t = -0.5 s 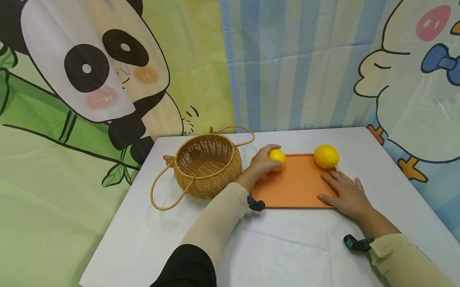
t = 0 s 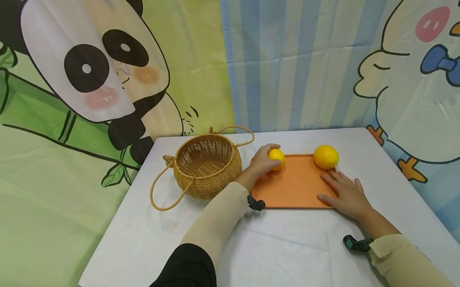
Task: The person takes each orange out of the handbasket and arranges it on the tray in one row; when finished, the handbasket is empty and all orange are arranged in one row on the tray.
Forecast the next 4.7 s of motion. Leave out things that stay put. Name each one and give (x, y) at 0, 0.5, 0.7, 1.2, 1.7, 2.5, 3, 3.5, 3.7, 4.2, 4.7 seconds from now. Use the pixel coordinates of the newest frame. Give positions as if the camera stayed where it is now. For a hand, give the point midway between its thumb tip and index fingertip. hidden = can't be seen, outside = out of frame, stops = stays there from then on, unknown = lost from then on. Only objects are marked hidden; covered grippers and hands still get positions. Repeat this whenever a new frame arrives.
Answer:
left hand: (279, 155) (279, 154) (279, 154) (279, 153) (279, 155) (281, 155) (281, 153) (282, 152) (283, 151) (284, 157) (285, 165)

